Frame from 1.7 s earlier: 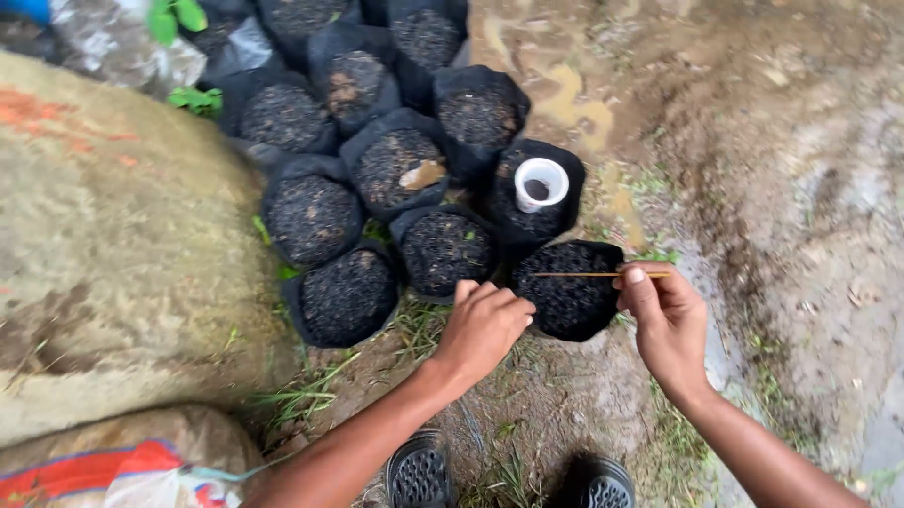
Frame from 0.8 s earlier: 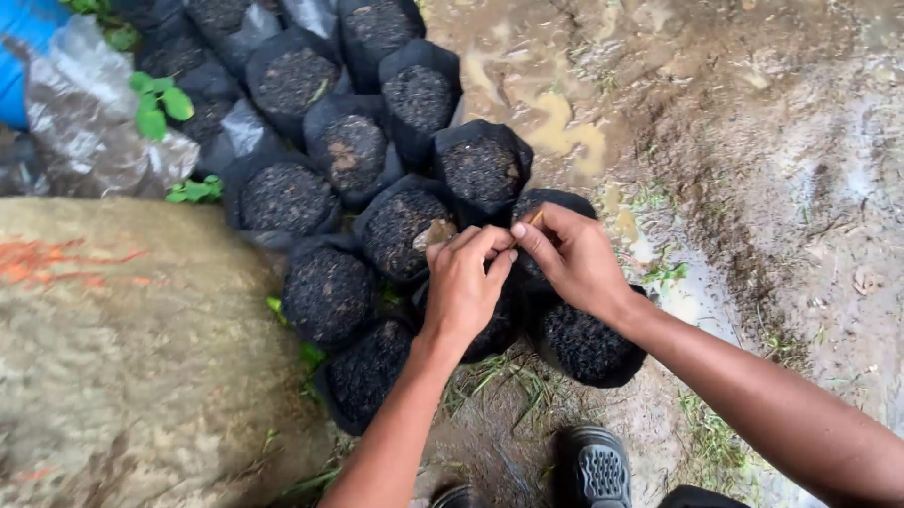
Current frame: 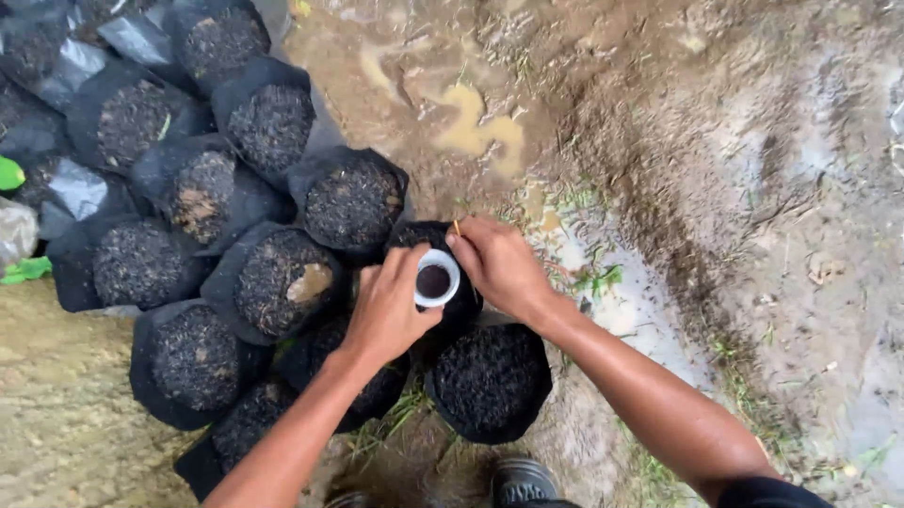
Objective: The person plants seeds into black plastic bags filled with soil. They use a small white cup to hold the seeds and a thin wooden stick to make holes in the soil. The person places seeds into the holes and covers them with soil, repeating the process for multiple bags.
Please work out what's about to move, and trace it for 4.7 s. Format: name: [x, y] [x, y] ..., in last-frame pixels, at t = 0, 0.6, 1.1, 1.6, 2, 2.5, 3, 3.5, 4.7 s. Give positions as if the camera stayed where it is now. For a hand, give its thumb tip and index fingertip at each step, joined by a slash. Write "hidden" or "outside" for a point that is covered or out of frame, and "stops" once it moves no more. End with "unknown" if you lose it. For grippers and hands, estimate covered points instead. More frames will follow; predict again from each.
small white plastic seed cup: [435, 279] [348, 194] [331, 189] stops
thin wooden stick: [458, 230] [364, 158] [339, 154] [372, 149] [469, 210] [472, 248] [484, 242] [491, 249] [482, 268]
left hand: [437, 311]/[428, 247] [346, 227]/[329, 152] [328, 214]/[310, 155] [338, 214]/[305, 147] [397, 247]/[402, 229] [403, 244]/[423, 238] [391, 252]/[432, 229] [416, 242]/[458, 226] [487, 317]/[489, 297]
right hand: [450, 239]/[459, 248] [359, 166]/[356, 164] [336, 163]/[333, 164] [363, 149]/[368, 157] [470, 204]/[458, 210] [475, 247]/[470, 244] [493, 243]/[487, 244] [497, 247]/[494, 248] [484, 263]/[488, 269]

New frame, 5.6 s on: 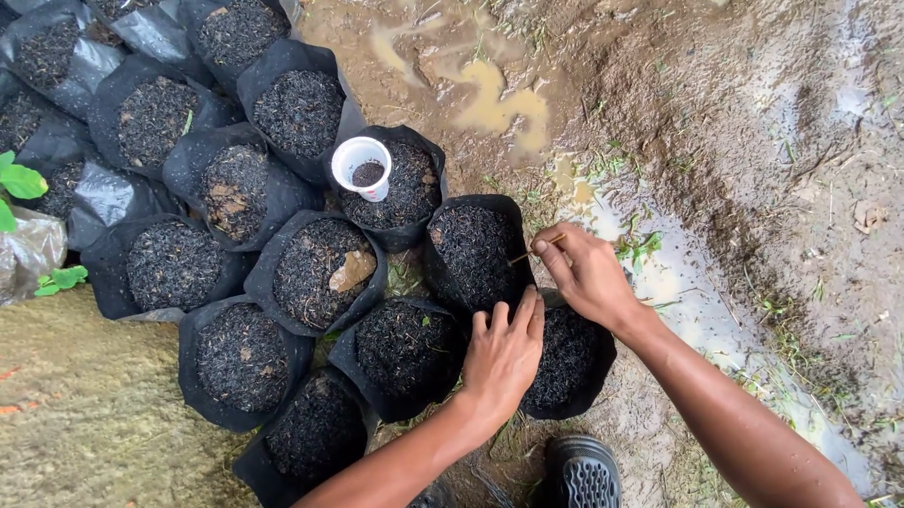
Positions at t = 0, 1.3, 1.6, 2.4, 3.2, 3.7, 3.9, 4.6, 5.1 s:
thin wooden stick: [535, 250] [493, 264] [490, 264] [464, 268] [471, 254] [468, 231] [458, 227] [447, 245] [478, 231]
left hand: [519, 333]/[537, 297] [429, 307]/[443, 303] [420, 295]/[425, 300] [425, 288]/[419, 250] [425, 286]/[417, 244] [435, 261]/[423, 235] [441, 248]/[427, 232] [418, 254]/[427, 223] [418, 255]/[424, 219]
right hand: [539, 246]/[539, 246] [496, 264]/[493, 269] [491, 265]/[487, 270] [470, 267]/[464, 268] [481, 249]/[475, 252] [478, 225]/[471, 226] [462, 225]/[458, 224] [453, 244]/[449, 244] [495, 224]/[483, 228]

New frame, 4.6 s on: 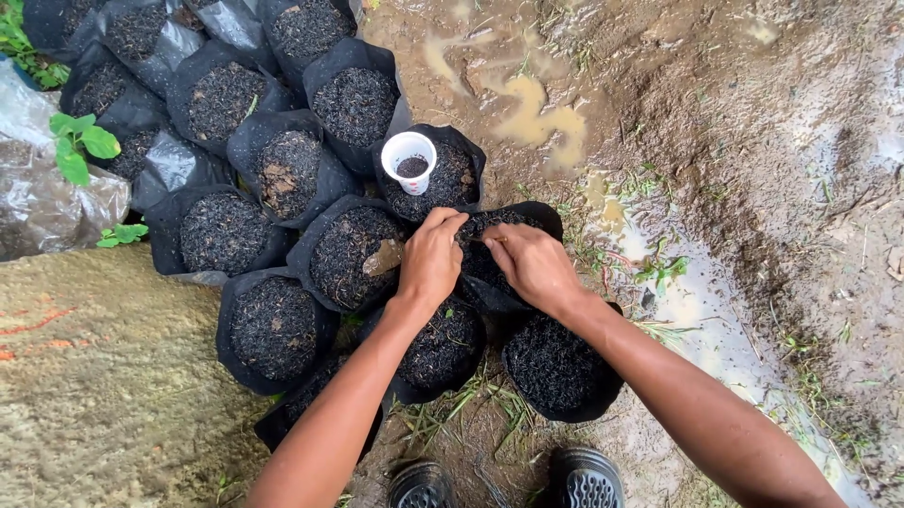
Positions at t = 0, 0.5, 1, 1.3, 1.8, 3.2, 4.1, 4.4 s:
thin wooden stick: [483, 240] [515, 229] [490, 232] [510, 217] [511, 219] [519, 200] [549, 201] [552, 218]
left hand: [454, 246]/[465, 219] [454, 247]/[463, 215] [453, 247]/[464, 212] [453, 248]/[465, 213] [454, 248]/[465, 212] [461, 228]/[491, 201] [475, 223]/[509, 207] [495, 223]/[524, 209]
right hand: [490, 239]/[485, 240] [532, 223]/[520, 227] [503, 233]/[498, 234] [519, 217]/[515, 220] [524, 217]/[513, 223] [525, 198]/[521, 202] [553, 199]/[550, 203] [558, 212]/[553, 219]

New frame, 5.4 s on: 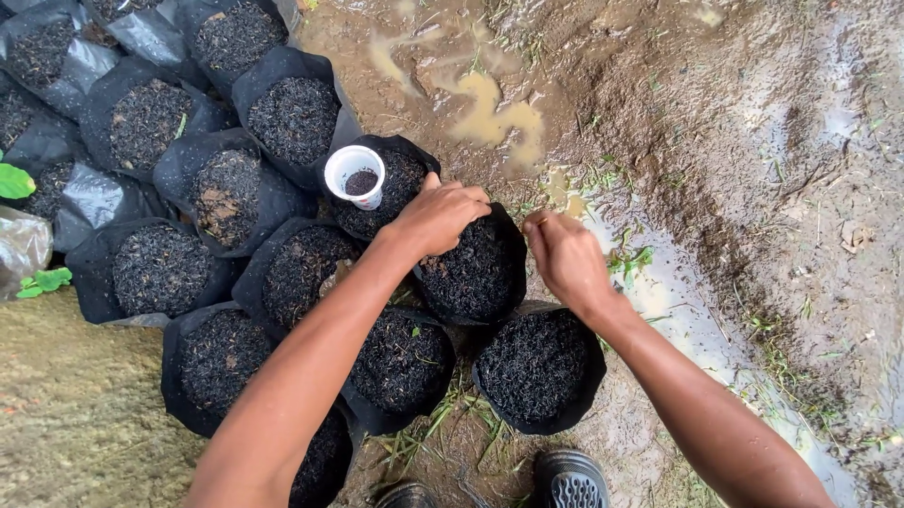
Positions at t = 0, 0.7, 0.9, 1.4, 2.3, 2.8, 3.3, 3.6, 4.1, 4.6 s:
thin wooden stick: [534, 226] [525, 238] [498, 249] [499, 232] [475, 235] [451, 259] [447, 289] [472, 271] [475, 286] [496, 281]
left hand: [449, 230]/[481, 215] [452, 231]/[483, 215] [413, 276]/[450, 268] [419, 279]/[420, 279] [418, 281]/[417, 282] [425, 302]/[427, 304] [426, 309]/[427, 307] [444, 323]/[443, 316] [460, 330]/[463, 328] [485, 331]/[489, 329]
right hand: [529, 226]/[525, 235] [527, 233]/[522, 242] [499, 250]/[496, 254] [496, 231]/[496, 230] [483, 229]/[480, 231] [452, 256]/[457, 259] [445, 286]/[450, 285] [468, 272]/[469, 273] [474, 283]/[477, 289] [495, 288]/[505, 292]

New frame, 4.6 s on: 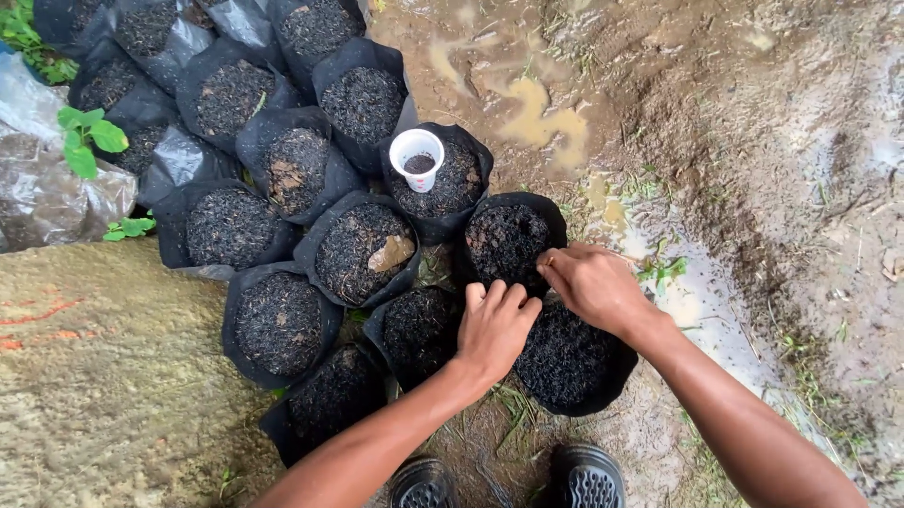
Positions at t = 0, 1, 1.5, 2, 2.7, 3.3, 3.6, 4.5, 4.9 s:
thin wooden stick: [544, 264] [562, 247] [552, 241] [564, 228] [548, 237] [523, 255] [533, 231] [524, 247] [533, 229]
left hand: [527, 313]/[531, 311] [555, 309]/[570, 295] [557, 311]/[570, 298] [557, 308]/[576, 284] [491, 306]/[496, 297] [464, 293]/[475, 287] [468, 293]/[481, 287] [457, 274]/[465, 272] [465, 254]/[468, 256]
right hand: [543, 270]/[551, 276] [564, 244]/[562, 246] [551, 239]/[548, 246] [574, 221]/[567, 229] [550, 234]/[545, 235] [533, 254]/[525, 257] [541, 228]/[531, 230] [537, 241]/[528, 246] [533, 225]/[523, 231]

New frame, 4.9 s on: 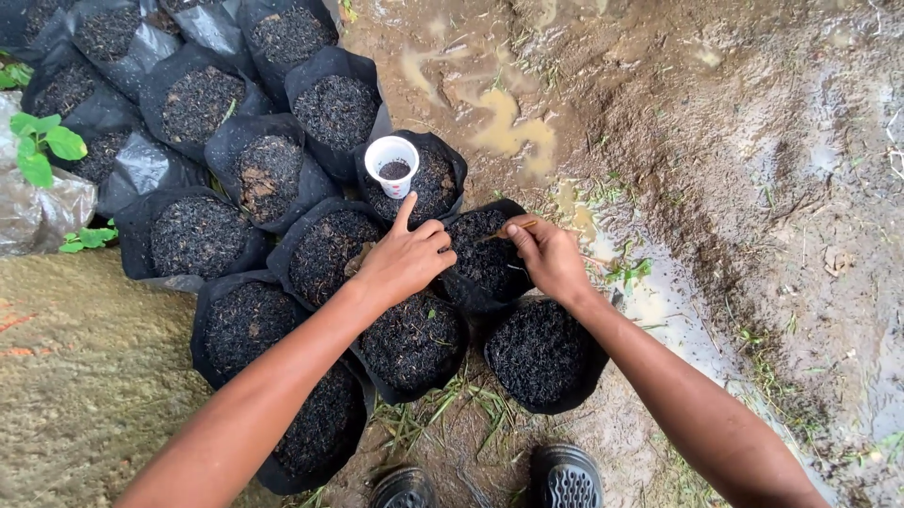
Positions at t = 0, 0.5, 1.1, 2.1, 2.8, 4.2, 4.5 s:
thin wooden stick: [506, 231] [529, 213] [536, 245] [542, 256] [558, 257] [545, 263] [591, 252]
small white root fragment: [516, 268] [516, 268] [516, 268] [516, 268] [516, 268] [479, 284] [530, 260]
left hand: [441, 257]/[443, 259] [439, 247]/[443, 251] [499, 312]/[500, 303] [520, 305]/[531, 296] [511, 288]/[517, 288] [471, 281]/[477, 277] [523, 256]/[529, 252]
right hand: [505, 228]/[497, 233] [534, 212]/[524, 218] [543, 239]/[536, 243] [539, 256]/[538, 261] [566, 249]/[561, 256] [548, 257]/[544, 264] [602, 243]/[597, 250]

